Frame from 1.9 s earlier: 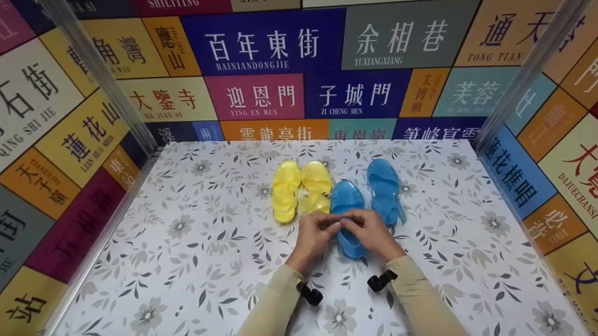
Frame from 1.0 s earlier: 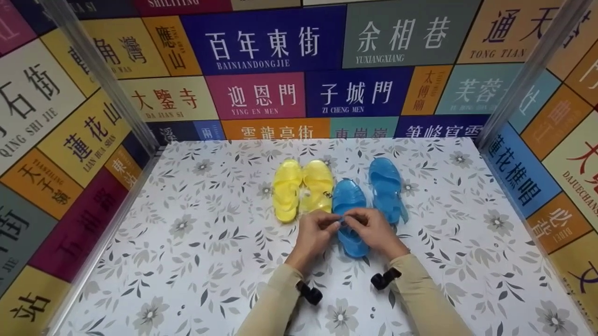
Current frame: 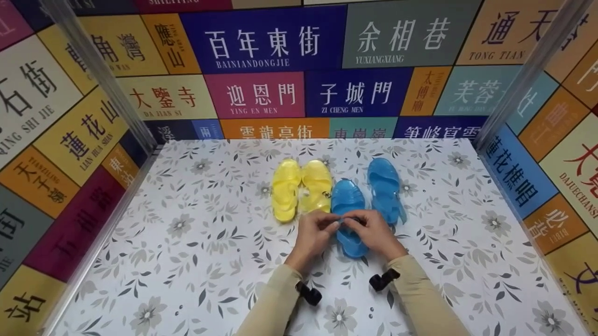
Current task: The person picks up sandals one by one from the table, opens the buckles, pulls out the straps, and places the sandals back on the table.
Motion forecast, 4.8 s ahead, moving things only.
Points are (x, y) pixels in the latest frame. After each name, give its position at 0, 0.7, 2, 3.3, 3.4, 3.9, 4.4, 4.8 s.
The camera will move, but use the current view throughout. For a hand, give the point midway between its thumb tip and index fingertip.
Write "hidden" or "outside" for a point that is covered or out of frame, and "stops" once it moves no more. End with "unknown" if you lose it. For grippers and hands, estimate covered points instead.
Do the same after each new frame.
left hand: (345, 215) (348, 215) (348, 215) (349, 215) (349, 215) (346, 213) (346, 217) (348, 231)
right hand: (347, 215) (344, 213) (345, 213) (347, 213) (348, 213) (346, 213) (357, 214) (371, 221)

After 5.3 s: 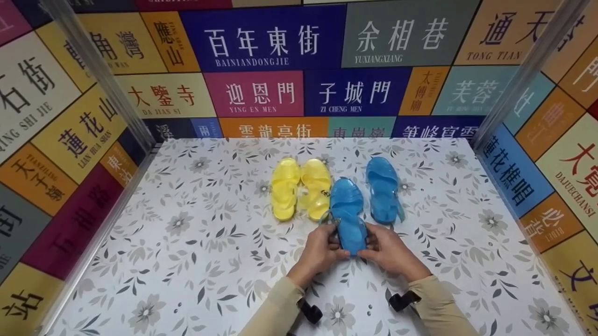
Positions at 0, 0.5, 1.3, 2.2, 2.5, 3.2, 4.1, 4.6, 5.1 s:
blue jelly sandal: (349, 214) (349, 212) (350, 200) (350, 194) stops
left hand: (351, 233) (351, 232) (353, 220) (354, 217) (354, 213) (355, 207) (376, 222) (386, 214) (382, 208)
right hand: (363, 233) (365, 232) (366, 218) (368, 210) (367, 208) (369, 205) (391, 220) (403, 208) (400, 204)

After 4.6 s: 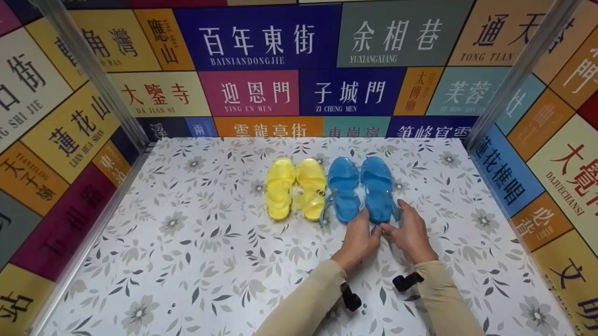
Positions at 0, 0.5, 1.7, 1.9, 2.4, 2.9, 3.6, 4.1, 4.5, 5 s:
blue jelly sandal: (377, 189) (378, 188) (379, 203) (379, 209) (378, 217) stops
left hand: (381, 213) (377, 208) (379, 223) (379, 229) (380, 240) (376, 215) (398, 221) stops
right hand: (398, 207) (394, 204) (395, 223) (395, 230) (396, 242) (398, 234) stops

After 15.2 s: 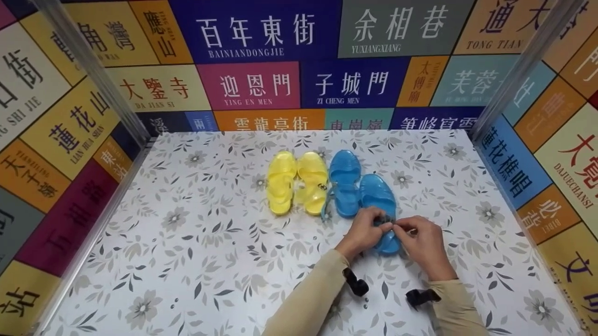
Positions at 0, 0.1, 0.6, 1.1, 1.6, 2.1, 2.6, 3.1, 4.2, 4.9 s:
right hand: (400, 221) (400, 221) (401, 222) (400, 220) (400, 220) (399, 217) (400, 214) (402, 208) (394, 216) (393, 217)

